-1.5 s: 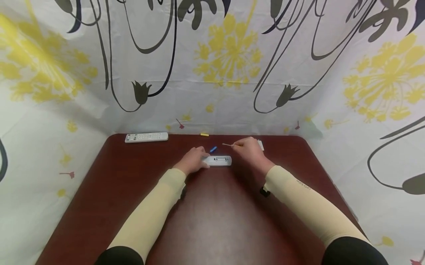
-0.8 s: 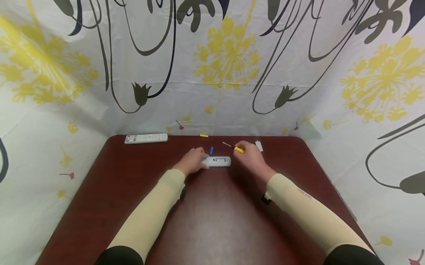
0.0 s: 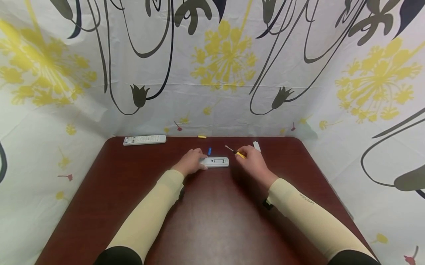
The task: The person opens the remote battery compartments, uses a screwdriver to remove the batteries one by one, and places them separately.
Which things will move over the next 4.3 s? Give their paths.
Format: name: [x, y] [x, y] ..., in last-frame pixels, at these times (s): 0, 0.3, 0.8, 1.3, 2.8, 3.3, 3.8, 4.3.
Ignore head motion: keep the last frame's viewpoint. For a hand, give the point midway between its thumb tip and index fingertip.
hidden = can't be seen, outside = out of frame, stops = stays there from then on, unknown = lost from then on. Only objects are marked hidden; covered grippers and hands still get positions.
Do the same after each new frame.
yellow-handled screwdriver: [236, 153] [240, 153] [246, 155] [253, 157] [270, 160] [271, 159] [268, 162] [265, 166]
right hand: [240, 155] [243, 155] [250, 156] [258, 159] [273, 162] [274, 162] [272, 164] [270, 168]

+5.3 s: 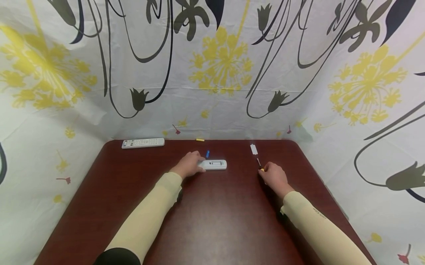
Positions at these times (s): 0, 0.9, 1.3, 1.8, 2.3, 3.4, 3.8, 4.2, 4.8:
left hand: [209, 165] [209, 165] [206, 163] [187, 169] [179, 171] [144, 146] [145, 142] [145, 143] [146, 146]
right hand: [266, 172] [266, 172] [263, 167] [244, 169] [240, 172] [239, 181] stops

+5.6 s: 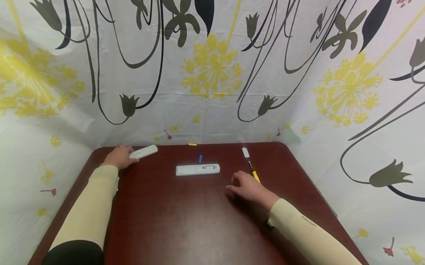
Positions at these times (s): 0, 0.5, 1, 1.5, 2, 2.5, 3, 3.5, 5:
white remote control: [137, 155] [139, 155] [145, 156] [157, 158] [169, 165] [181, 171] [189, 173] [194, 175] [195, 177]
left hand: [138, 156] [142, 158] [148, 158] [160, 161] [173, 168] [184, 174] [190, 176] [195, 177] [200, 179]
right hand: [233, 187] [233, 187] [231, 185] [229, 184] [226, 183] [224, 180] [218, 174] [208, 173] [202, 178]

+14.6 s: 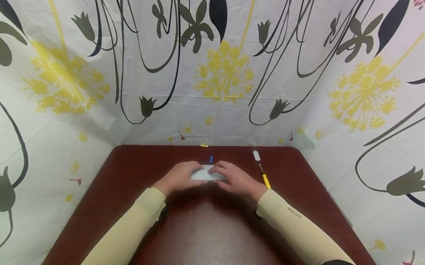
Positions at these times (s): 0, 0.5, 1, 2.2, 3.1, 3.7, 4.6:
white battery cover: [218, 175] [218, 175] [218, 176] [217, 176] [216, 174] [220, 168] [239, 157]
right hand: [215, 179] [216, 180] [216, 180] [215, 180] [215, 176] [218, 169] [239, 156]

